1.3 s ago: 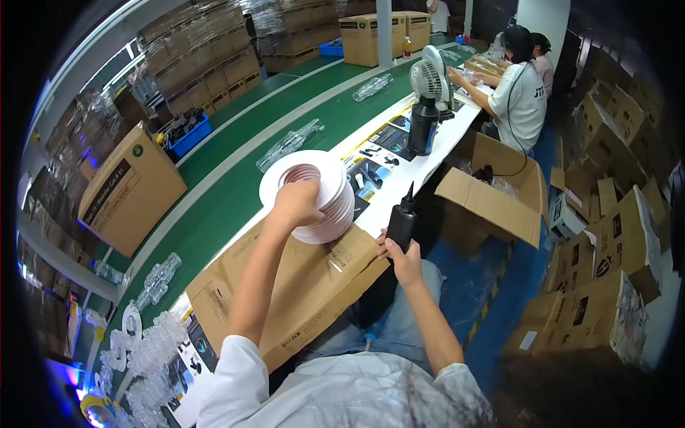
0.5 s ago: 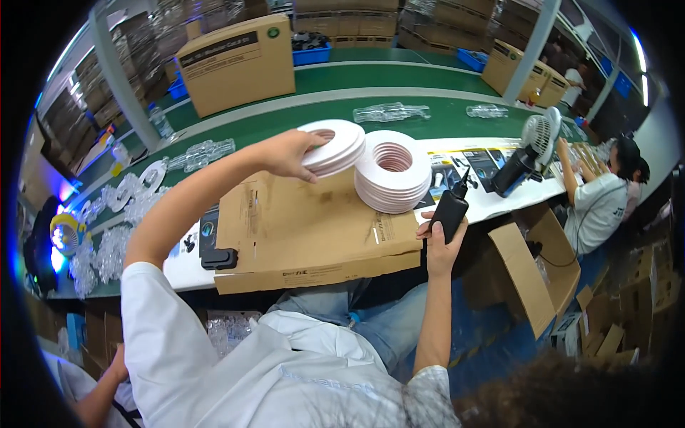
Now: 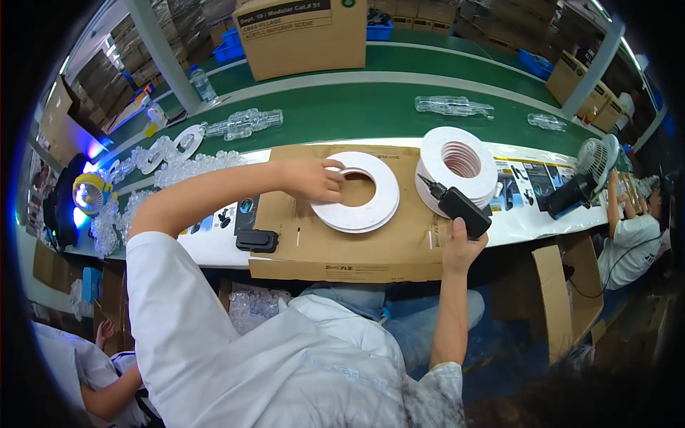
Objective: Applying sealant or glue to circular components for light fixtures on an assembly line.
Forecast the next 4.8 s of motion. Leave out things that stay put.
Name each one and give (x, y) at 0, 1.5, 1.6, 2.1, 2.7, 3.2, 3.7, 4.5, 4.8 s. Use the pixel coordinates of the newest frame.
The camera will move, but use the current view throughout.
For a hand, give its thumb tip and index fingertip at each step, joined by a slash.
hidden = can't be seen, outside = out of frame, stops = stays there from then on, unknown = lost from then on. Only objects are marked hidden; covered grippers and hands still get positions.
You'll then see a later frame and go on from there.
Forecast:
black glue bottle: (462, 211) (384, 182) (385, 185) (381, 187) (381, 187) (383, 187) (395, 177) (405, 187) (406, 188)
short stack of white rings: (355, 192) (344, 180) stops
left hand: (316, 201)/(338, 197) (349, 181)/(350, 171) (348, 177)/(349, 169) (347, 178)/(353, 173) (345, 175)/(350, 168) stops
right hand: (451, 219)/(457, 210) (378, 185)/(391, 164) (378, 187)/(391, 167) (376, 189)/(391, 165) (376, 187)/(389, 166) (378, 186)/(393, 166) (401, 171)/(405, 158) (448, 158)/(418, 172) (444, 156)/(419, 178)

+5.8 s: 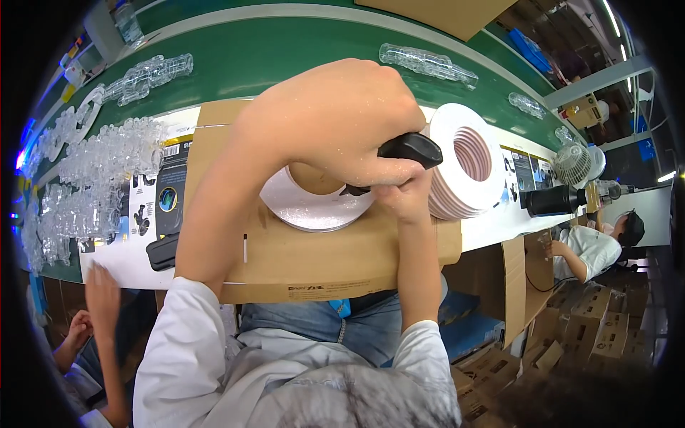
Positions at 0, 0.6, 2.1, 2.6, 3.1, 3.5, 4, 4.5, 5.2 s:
left hand: (396, 165)/(380, 134) (422, 179)/(408, 165) (421, 162)/(398, 153) (415, 178)/(401, 167) (419, 174)/(396, 165) (418, 172)/(396, 165) (401, 188)/(387, 180) (393, 191)/(380, 181) unknown
right hand: (366, 188)/(377, 146) (356, 181)/(380, 143) (353, 192)/(374, 156) (343, 218)/(352, 181) (347, 210)/(361, 179) (350, 210)/(363, 175) (335, 222)/(341, 174) unknown

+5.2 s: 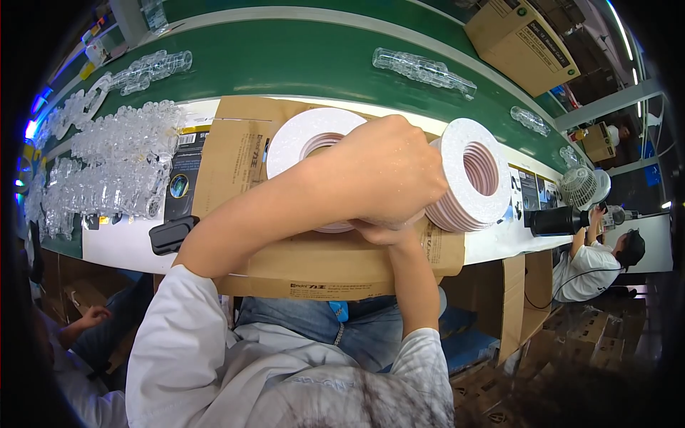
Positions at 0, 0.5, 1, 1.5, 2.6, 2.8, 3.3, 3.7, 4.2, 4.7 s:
right hand: (337, 225)/(341, 184) (364, 196)/(394, 158) (378, 177)/(406, 152) (374, 183)/(403, 157) (381, 172)/(406, 149) (380, 172)/(405, 149) (395, 179)/(423, 148) (398, 180)/(424, 146) stops

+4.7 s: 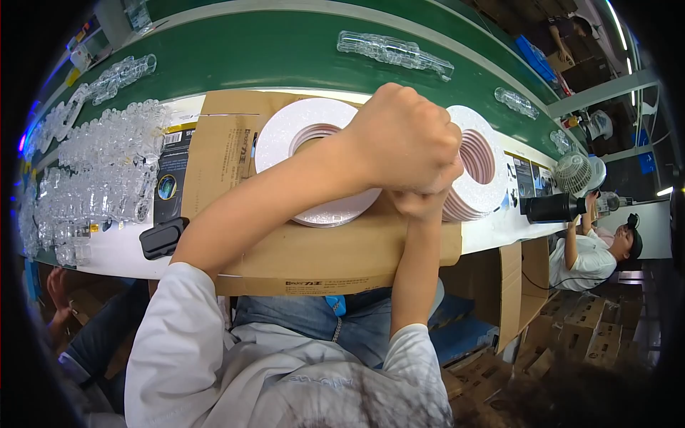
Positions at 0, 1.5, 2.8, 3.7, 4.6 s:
white glittery ring: (320, 160) (309, 171) stops
left hand: (440, 149)/(420, 144) (289, 144)/(302, 125) (293, 145)/(304, 124) (303, 148)/(308, 123) (303, 146)/(299, 118)
right hand: (388, 173)/(414, 131) (396, 152)/(408, 142) (398, 149)/(409, 141) (395, 144)/(401, 142) (404, 144)/(416, 142)

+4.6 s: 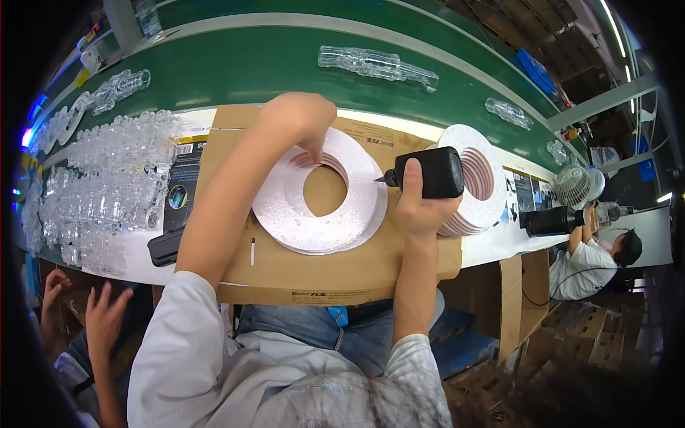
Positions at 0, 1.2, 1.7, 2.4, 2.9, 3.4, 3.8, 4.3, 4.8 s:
black glue bottle: (426, 173) (427, 179) (425, 178) (446, 196) (427, 192) (430, 197) (417, 180) (400, 186) (402, 188)
white glittery ring: (315, 187) (316, 183) (317, 184) (323, 183) (257, 55) (257, 68) stops
left hand: (311, 162)/(308, 135) (313, 159)/(311, 132) (313, 158)/(313, 133) (312, 147)/(307, 126) (249, 44)/(248, 27) (257, 38)/(254, 31) (331, 122)/(323, 98) (333, 150)/(342, 118) (325, 158)/(332, 132)
right hand: (407, 163)/(419, 160) (409, 172)/(416, 170) (404, 174)/(416, 170) (427, 188)/(441, 172) (408, 188)/(413, 166) (409, 192)/(419, 173) (400, 180)/(407, 166) (379, 189)/(381, 182) (380, 191)/(384, 178)

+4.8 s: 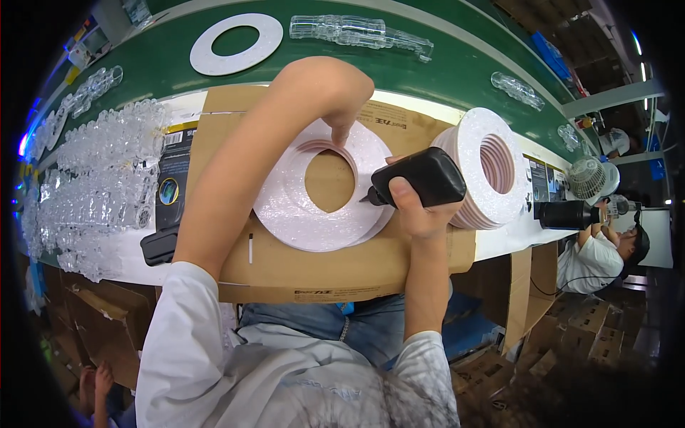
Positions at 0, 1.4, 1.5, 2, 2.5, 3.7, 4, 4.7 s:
black glue bottle: (416, 180) (427, 169) (432, 174) (431, 179) (431, 178) (446, 175) (443, 174) (440, 175)
white glittery ring: (319, 184) (319, 182) (320, 182) (319, 185) (320, 184) (332, 175) stops
left hand: (328, 142)/(336, 112) (327, 147)/(333, 113) (329, 151)/(333, 117) (324, 156)/(332, 123) (327, 158)/(332, 126) (310, 142)/(326, 128) (311, 145)/(329, 125) (315, 147)/(329, 130)
right hand: (390, 183)/(396, 167) (401, 168)/(411, 155) (406, 173)/(418, 158) (406, 176)/(415, 174) (406, 175)/(415, 176) (424, 170)/(434, 162) (420, 165)/(430, 172) (414, 168)/(427, 175)

